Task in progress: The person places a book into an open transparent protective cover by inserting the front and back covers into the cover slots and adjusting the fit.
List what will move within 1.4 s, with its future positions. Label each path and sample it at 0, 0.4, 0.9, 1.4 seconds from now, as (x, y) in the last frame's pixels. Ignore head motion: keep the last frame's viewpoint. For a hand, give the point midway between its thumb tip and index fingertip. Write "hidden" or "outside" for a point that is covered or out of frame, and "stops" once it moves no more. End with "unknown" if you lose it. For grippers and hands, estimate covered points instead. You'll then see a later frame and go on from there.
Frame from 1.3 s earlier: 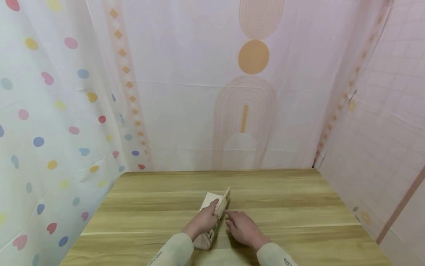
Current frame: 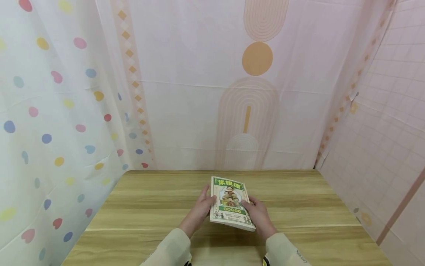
book with transparent protective cover: (230, 202) (228, 204) (226, 211) hidden
left hand: (201, 189) (198, 195) (196, 202) unknown

